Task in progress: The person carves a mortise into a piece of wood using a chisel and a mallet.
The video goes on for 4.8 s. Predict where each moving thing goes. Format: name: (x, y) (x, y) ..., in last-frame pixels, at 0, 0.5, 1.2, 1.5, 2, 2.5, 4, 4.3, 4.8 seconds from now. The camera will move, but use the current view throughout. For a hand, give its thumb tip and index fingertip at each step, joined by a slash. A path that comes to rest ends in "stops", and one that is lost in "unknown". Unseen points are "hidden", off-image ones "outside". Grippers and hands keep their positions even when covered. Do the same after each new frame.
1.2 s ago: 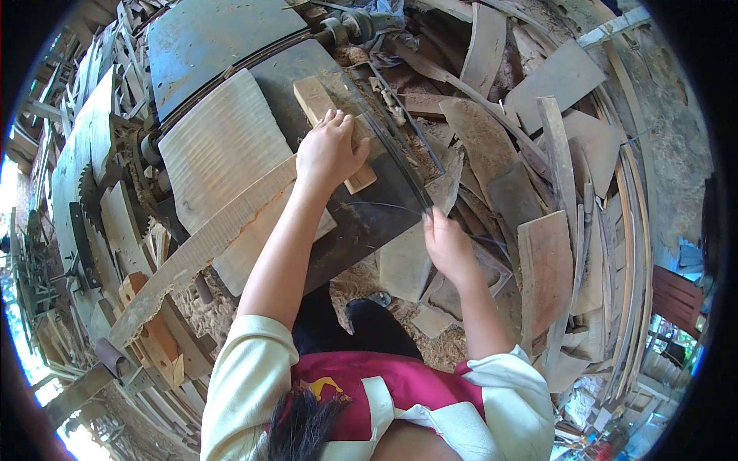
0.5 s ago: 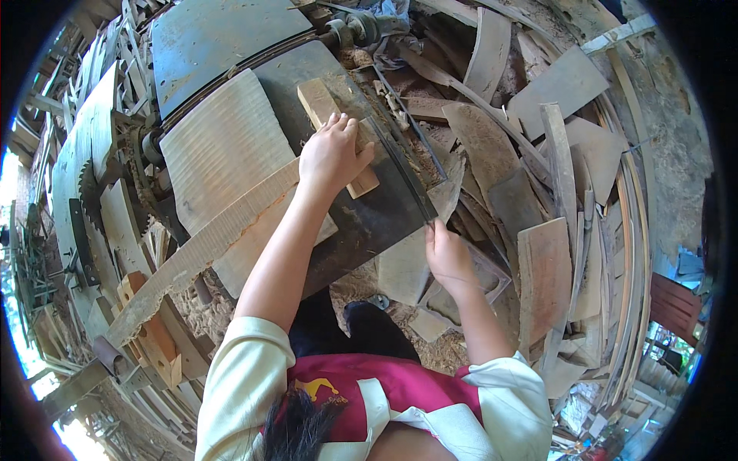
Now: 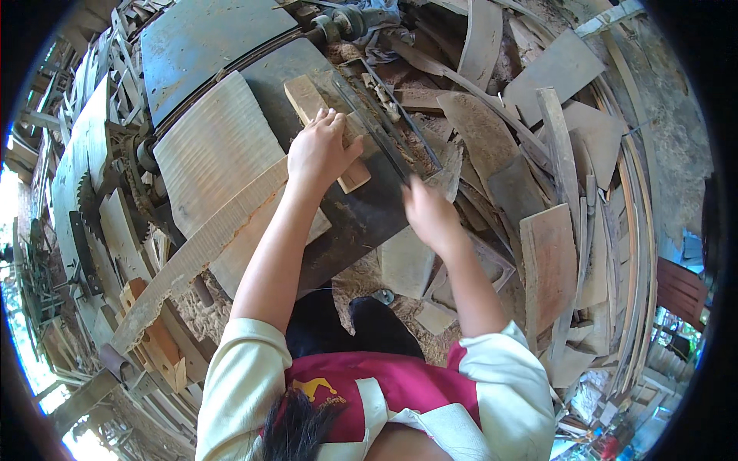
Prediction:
metal hand saw: (372, 129) (353, 93) (367, 117) (359, 106) (396, 159) (369, 124) (357, 106) (367, 118) (345, 94)
right hand: (407, 190)/(413, 192) (385, 146)/(391, 151) (397, 171)/(403, 174) (388, 159)/(394, 162) (432, 217)/(438, 224) (401, 179)/(407, 183) (389, 157)/(399, 163) (393, 172)/(404, 180) (375, 142)/(386, 150)

